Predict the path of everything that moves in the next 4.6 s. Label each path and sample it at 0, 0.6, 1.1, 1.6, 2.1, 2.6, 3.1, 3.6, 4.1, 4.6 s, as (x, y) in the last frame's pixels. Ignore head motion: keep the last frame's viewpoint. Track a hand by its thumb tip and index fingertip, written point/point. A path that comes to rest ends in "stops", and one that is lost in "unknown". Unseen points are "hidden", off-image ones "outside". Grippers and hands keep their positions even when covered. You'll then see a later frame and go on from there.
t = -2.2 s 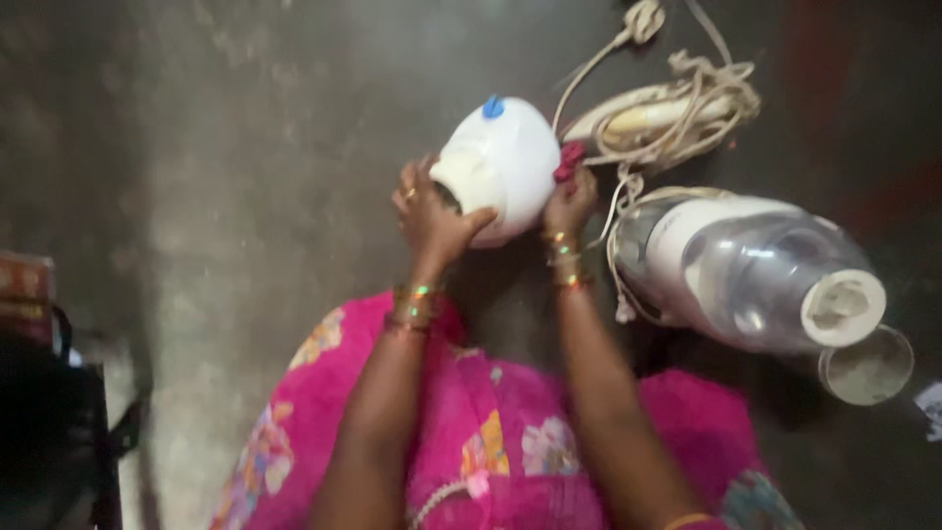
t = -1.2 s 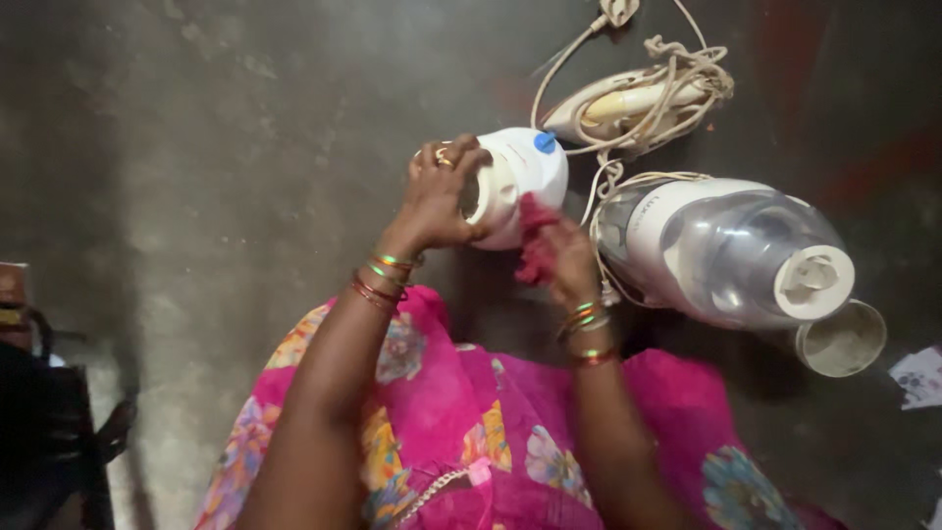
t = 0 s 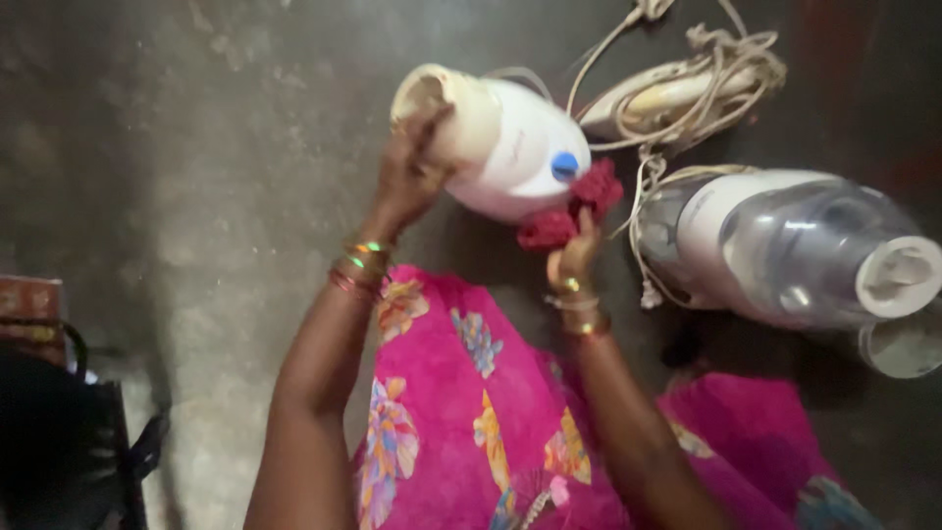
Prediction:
small white appliance base with blue knob: (497, 144) (472, 170) (504, 154) (516, 144) (510, 126) (495, 150) (506, 165) (539, 196) (526, 219) (520, 215)
dark red cloth: (577, 206) (597, 257) (553, 177) (553, 48) (521, 178) (552, 115) (563, 97) (577, 187) (557, 224) (545, 173)
left hand: (463, 166)/(449, 109) (444, 163)/(413, 116) (478, 97)/(474, 90) (515, 13)/(505, 38) (520, 14)/(509, 25) (505, 40)/(474, 55) (539, 79)/(515, 89) (552, 154)/(529, 136) (511, 199)/(467, 163) (505, 217)/(465, 190)
right hand: (584, 208)/(585, 189) (599, 253)/(598, 224) (554, 205)/(571, 175) (558, 40)/outside (509, 209)/(519, 166) (556, 131)/(560, 109) (543, 151)/(562, 103) (565, 234)/(577, 202) (556, 288)/(555, 250) (549, 170)/(554, 153)

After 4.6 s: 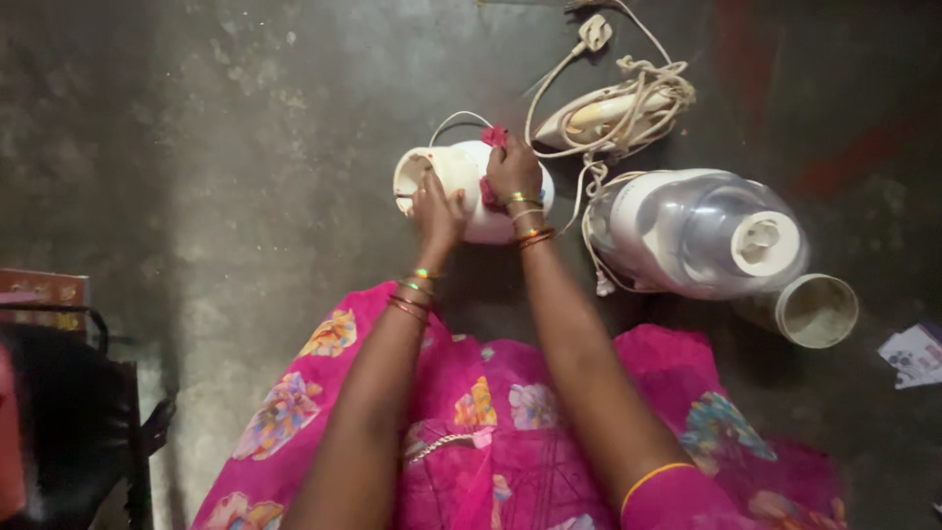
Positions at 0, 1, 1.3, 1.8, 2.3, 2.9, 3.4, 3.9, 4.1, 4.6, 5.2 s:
small white appliance base with blue knob: (471, 188) (468, 191) (481, 188) (503, 204) (516, 193) stops
dark red cloth: (493, 156) (527, 195) (591, 150) (825, 157) (921, 300) (831, 294) (781, 290) (784, 268) (802, 274) (801, 275) (821, 271)
left hand: (460, 190)/(426, 167) (467, 204)/(434, 169) (463, 208)/(452, 177) (510, 219)/(517, 202) (614, 268)/(622, 252) (770, 275)/(773, 273) (783, 264)/(787, 266) (797, 259)/(775, 269) (812, 255)/(808, 268) (827, 258)/(796, 253) (826, 272)/(810, 273)
right hand: (494, 152)/(501, 140) (536, 147)/(535, 143) (619, 115)/(611, 95) outside/(920, 85) outside (728, 275)/(726, 271) (791, 274)/(781, 274) (776, 268)/(775, 261) (784, 267)/(781, 262) (781, 265)/(774, 265) (785, 268)/(769, 271)

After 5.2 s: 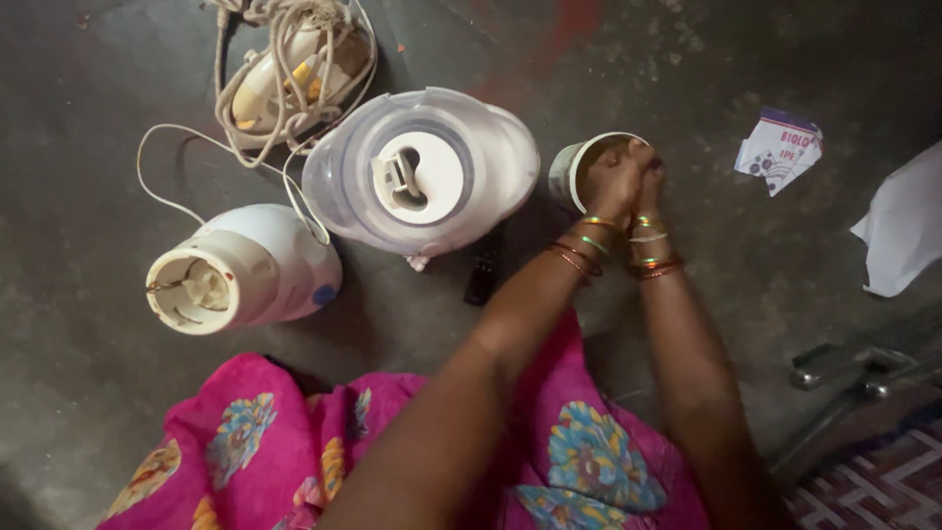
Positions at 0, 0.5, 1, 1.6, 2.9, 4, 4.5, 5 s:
small white appliance base with blue knob: (244, 269) (244, 269) (273, 325) (241, 309) (266, 300) (263, 305) (256, 311) (272, 292)
dark red cloth: (662, 142) (677, 129) (589, 257) (250, 281) (257, 350) (188, 329) (189, 343) (215, 310)
left hand: (648, 151)/(642, 157) (653, 184)/(640, 172) (323, 341)/(271, 313) (286, 324)/(183, 300) (300, 310)/(217, 287) (299, 303)/(219, 290) (293, 321)/(216, 297) (288, 293)/(239, 272)
right hand: (641, 149)/(632, 159) (677, 134)/(670, 134) (556, 224)/(557, 189) (261, 285)/(244, 268) (267, 340)/(243, 332) (199, 330)/(180, 324) (200, 347)/(184, 341) (202, 342)/(188, 333)

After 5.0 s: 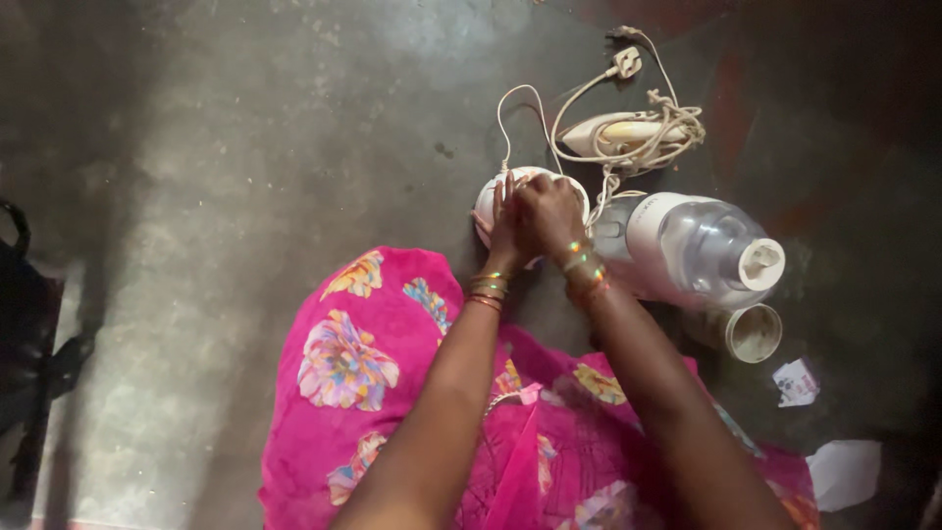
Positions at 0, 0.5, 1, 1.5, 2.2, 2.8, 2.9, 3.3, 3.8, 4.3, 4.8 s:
small white appliance base with blue knob: (523, 209) (532, 210) (531, 216) (528, 221) (528, 222) (525, 218) (527, 219) (530, 220) (534, 168) (485, 167) (490, 173)
dark red cloth: (564, 200) (587, 195) (609, 191) (567, 196) (560, 179) (557, 242) (598, 247) (573, 249) (511, 215) (540, 188) (527, 199)
left hand: (553, 222)/(536, 181) (542, 217)/(530, 177) (547, 232)/(530, 164) (530, 186)/(521, 165) (534, 189)/(529, 164) (535, 188)/(525, 165) (537, 188)/(527, 166) (535, 190)/(530, 166) (497, 120)/(494, 107) (438, 115)/(437, 105) (488, 100)/(469, 89)
right hand: (519, 208)/(517, 195) (521, 222)/(515, 209) (629, 182)/(628, 167) (575, 216)/(568, 195) (567, 215)/(550, 201) (566, 229)/(556, 226) (610, 244)/(599, 229) (588, 248)/(598, 242) (511, 232)/(537, 203) (536, 208)/(559, 187) (535, 229)/(545, 195)

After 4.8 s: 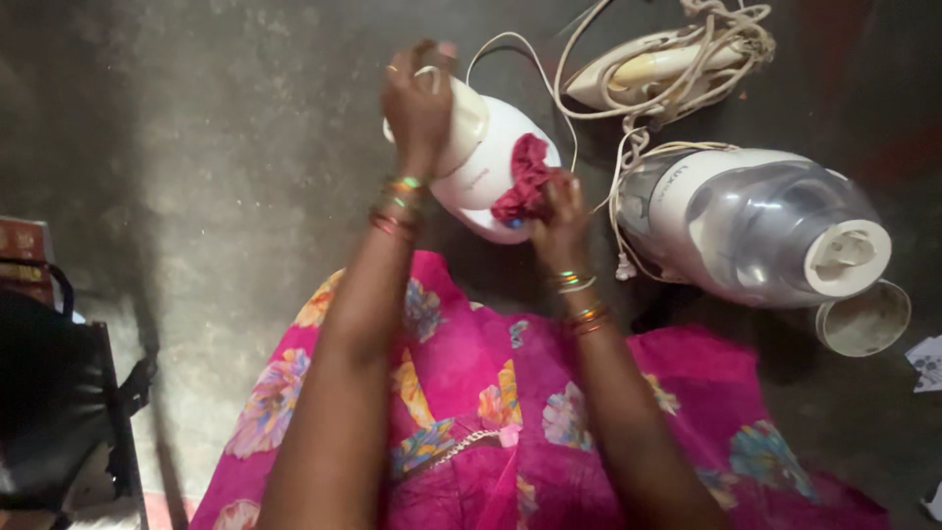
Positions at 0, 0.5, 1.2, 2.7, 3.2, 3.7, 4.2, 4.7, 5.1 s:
small white appliance base with blue knob: (475, 156) (476, 175) (465, 190) (500, 184) (505, 178) (510, 194) (510, 188) (523, 170) (519, 168)
dark red cloth: (527, 180) (582, 221) (506, 152) (546, 151) (533, 194) (576, 218) (598, 205) (583, 179) (588, 137)
left hand: (453, 67)/(430, 56) (465, 91)/(432, 84) (474, 104)/(466, 123) (494, 125)/(474, 134) (488, 132)/(470, 136) (495, 136)/(481, 141) (494, 155)/(451, 143) (523, 158)/(460, 144) (521, 161)/(458, 142)
right hand: (542, 214)/(547, 172) (568, 231)/(591, 215) (497, 171)/(510, 144) (543, 175)/(546, 153) (514, 225)/(518, 191) (577, 252)/(566, 230) (597, 234)/(598, 206) (569, 185)/(583, 175) (542, 119)/(546, 119)

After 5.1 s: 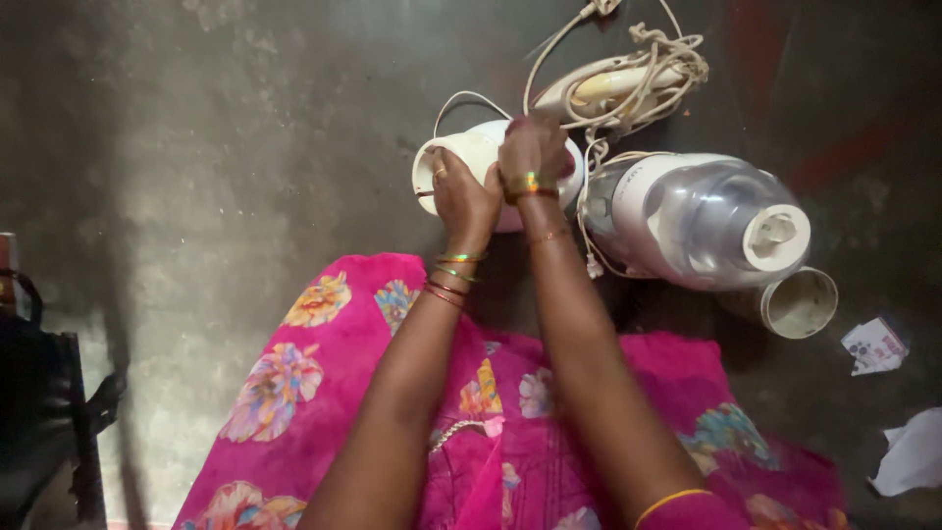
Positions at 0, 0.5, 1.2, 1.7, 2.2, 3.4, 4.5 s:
small white appliance base with blue knob: (493, 174) (492, 212) (475, 206) (459, 200) (473, 188) (471, 200) (469, 255)
dark red cloth: (556, 150) (600, 156) (534, 203) (471, 159) (505, 202) (506, 177) (659, 250)
left hand: (495, 168)/(438, 148) (483, 226)/(486, 194) (495, 254)/(498, 179) (490, 237)/(473, 170) (477, 193)/(468, 150) (474, 187)/(470, 152) (500, 316)/(494, 293)
right hand: (515, 132)/(519, 134) (641, 141)/(611, 117) (543, 209)/(544, 196) (497, 178)/(494, 163) (509, 217)/(512, 200) (506, 182)/(510, 171) (680, 271)/(701, 224)

